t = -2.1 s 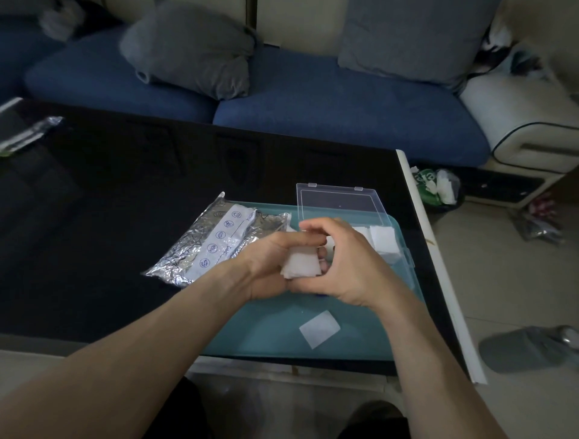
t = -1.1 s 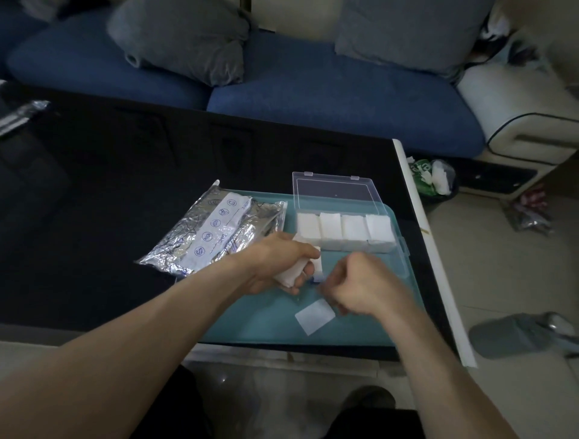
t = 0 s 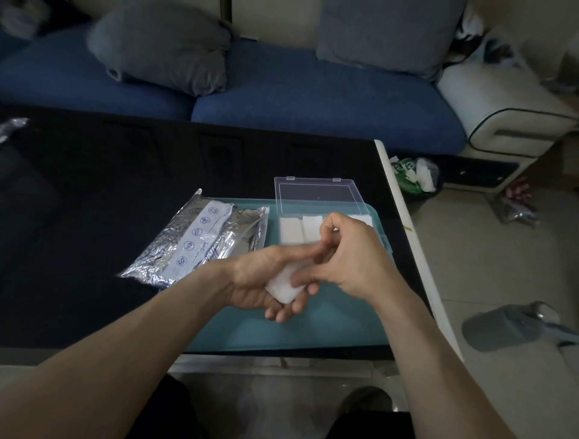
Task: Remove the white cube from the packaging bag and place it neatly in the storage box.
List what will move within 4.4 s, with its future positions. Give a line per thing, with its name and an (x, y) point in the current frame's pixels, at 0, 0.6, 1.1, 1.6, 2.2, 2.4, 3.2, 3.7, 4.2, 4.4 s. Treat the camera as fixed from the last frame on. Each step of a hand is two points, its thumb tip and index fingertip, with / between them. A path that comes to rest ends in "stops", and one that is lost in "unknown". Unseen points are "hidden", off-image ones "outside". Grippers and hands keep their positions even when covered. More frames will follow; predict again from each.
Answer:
stack of white square pads: (285, 283) (291, 272) (294, 272) (301, 268) (312, 247) (307, 254) (295, 261) (288, 261) stops
silver foil packaging bag: (196, 241) (196, 241) (196, 241) (196, 241) (196, 241) (196, 241) (196, 241) (192, 245) (204, 260) (204, 264)
left hand: (326, 244)/(318, 294) (318, 254)/(323, 245) (318, 260)/(320, 249) (307, 287)/(326, 267) (280, 246)/(278, 232) (276, 261)/(271, 251) (290, 263)/(280, 245) (254, 231)/(233, 211) (203, 222)/(201, 232) (202, 225)/(205, 235)
right hand: (290, 286)/(324, 248) (272, 301)/(277, 234) (275, 289)/(280, 231) (305, 282)/(302, 254) (323, 243)/(320, 230) (309, 252)/(311, 235) (298, 265)/(302, 264) (294, 262)/(294, 249) (239, 267)/(247, 232) (225, 285)/(230, 233)

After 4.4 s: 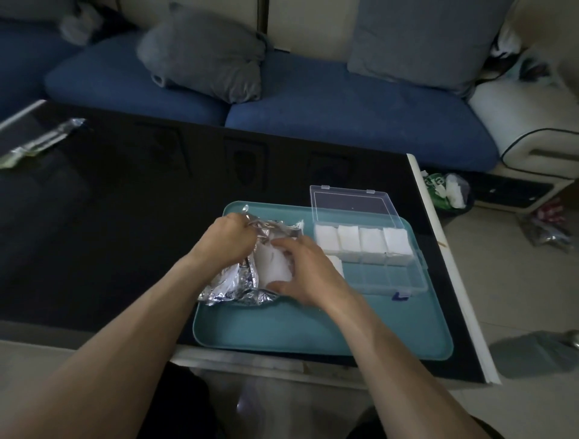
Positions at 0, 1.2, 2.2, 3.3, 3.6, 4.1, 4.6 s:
silver foil packaging bag: (246, 265) (239, 277) (239, 270) (241, 253) stops
bunch of white square pads: (273, 264) (269, 258) (285, 261) (326, 281) (331, 282) (339, 233) (339, 240)
left hand: (248, 228)/(250, 238) (251, 242)/(256, 245) (250, 232)/(238, 222) (314, 237)/(311, 225) (329, 258)/(328, 242) (327, 237)/(323, 229) (323, 223)/(333, 236)
right hand: (267, 288)/(272, 238) (260, 274)/(269, 236) (283, 257)/(291, 258) (319, 282)/(325, 276) (325, 283)/(330, 276) (362, 227)/(354, 223) (354, 231)/(360, 227)

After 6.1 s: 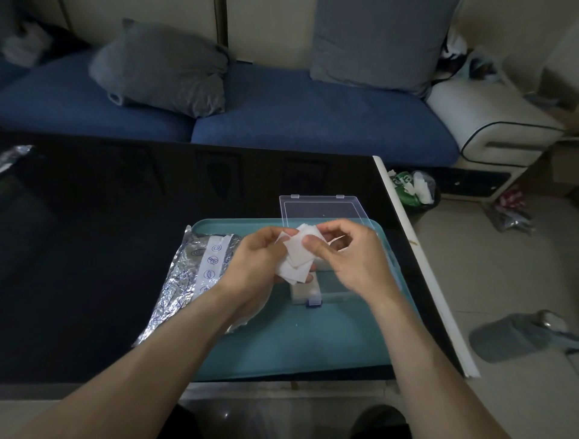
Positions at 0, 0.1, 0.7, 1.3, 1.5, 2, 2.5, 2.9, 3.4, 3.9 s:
bunch of white square pads: (299, 253) (299, 254) (298, 256) (294, 256) (294, 256) (290, 255) (286, 259) (297, 256) (291, 268) (305, 247)
left hand: (290, 245)/(296, 242) (288, 240)/(296, 243) (286, 242)/(293, 248) (282, 228)/(299, 243) (284, 227)/(301, 238) (279, 234)/(294, 240) (280, 240)/(293, 245) (276, 248)/(289, 247) (286, 255)/(294, 250) (281, 237)/(283, 233)
right hand: (304, 238)/(315, 229) (306, 245)/(315, 232) (318, 248)/(324, 242) (298, 258)/(308, 245) (291, 255)/(306, 241) (295, 256)/(307, 248) (293, 257)/(300, 252) (321, 259)/(324, 251) (296, 268)/(302, 256) (313, 256)/(321, 240)

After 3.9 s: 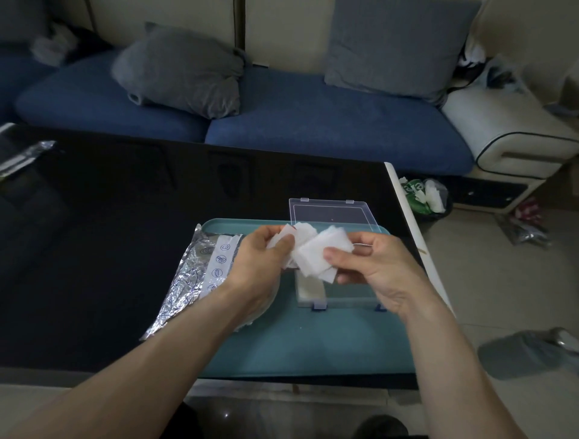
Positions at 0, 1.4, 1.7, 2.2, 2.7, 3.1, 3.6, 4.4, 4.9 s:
bunch of white square pads: (313, 250) (316, 249) (312, 258) (316, 286) (321, 259) (307, 256) (303, 250) (316, 247) (326, 238)
left hand: (289, 240)/(292, 235) (310, 250)/(305, 259) (307, 261)/(301, 270) (310, 277)/(303, 283) (299, 254)/(303, 258) (289, 244)/(302, 230) (283, 241)/(299, 229) (296, 237)/(300, 224) (292, 242)/(296, 215)
right hand: (320, 259)/(328, 243) (326, 239)/(326, 228) (322, 247)/(322, 239) (326, 288)/(326, 280) (333, 256)/(337, 239) (310, 265)/(315, 249) (304, 259)/(313, 252) (320, 256)/(327, 251) (338, 241)/(340, 233)

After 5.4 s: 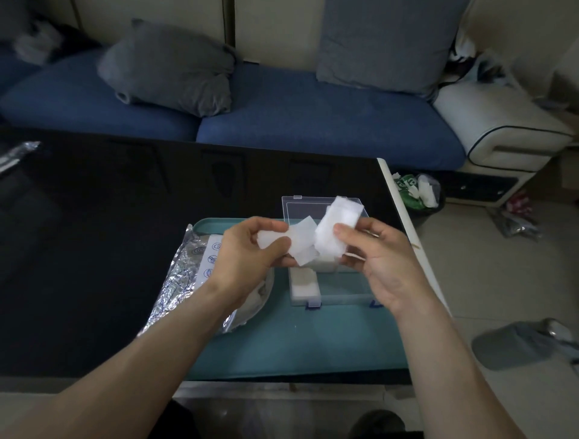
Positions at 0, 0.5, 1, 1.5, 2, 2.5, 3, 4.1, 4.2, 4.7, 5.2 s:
bunch of white square pads: (317, 234) (308, 237) (325, 238) (308, 260) (303, 248) (300, 230) (303, 240) (295, 281) (294, 281) (303, 281) (301, 284)
left hand: (288, 242)/(285, 231) (299, 255)/(291, 229) (301, 264)/(298, 235) (310, 282)/(310, 260) (301, 256)/(297, 226) (285, 231)/(289, 207) (302, 221)/(315, 229) (326, 275)/(325, 262) (319, 274)/(324, 261) (326, 289)/(325, 290) (319, 325)/(330, 300)
right hand: (330, 232)/(335, 226) (316, 233)/(319, 229) (344, 223)/(348, 217) (313, 259)/(315, 245) (306, 251)/(314, 241) (309, 235)/(296, 238) (306, 242)/(301, 242) (279, 311)/(283, 246) (284, 304)/(281, 247) (288, 320)/(287, 259) (308, 305)/(297, 272)

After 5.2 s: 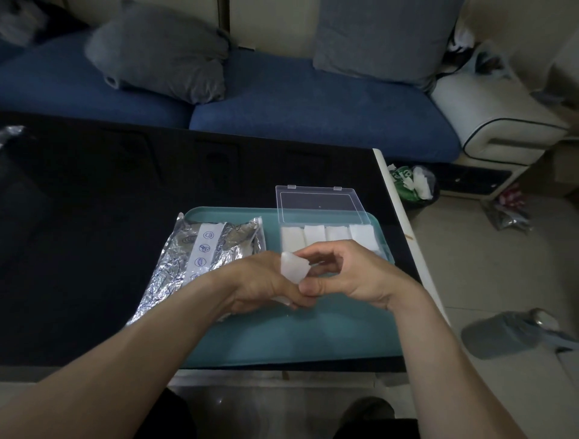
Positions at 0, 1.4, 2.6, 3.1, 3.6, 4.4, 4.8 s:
silver foil packaging bag: (194, 266) (194, 266) (200, 287) (198, 292) (206, 291) (212, 288) (212, 288)
bunch of white square pads: (293, 272) (298, 271) (281, 266) stops
few white square pads: hidden hidden (238, 267) (230, 280) (265, 252) (283, 218) (277, 221)
left hand: (311, 313)/(322, 288) (286, 270)/(287, 259) (207, 237)/(211, 242) (212, 243)/(216, 248) (215, 240)/(215, 246) (260, 237)/(260, 226) (262, 219)/(277, 221)
right hand: (300, 293)/(289, 260) (311, 271)/(304, 266) (236, 278)/(239, 241) (217, 307)/(220, 259) (254, 252)/(255, 260) (292, 204)/(294, 219) (276, 217)/(286, 229)

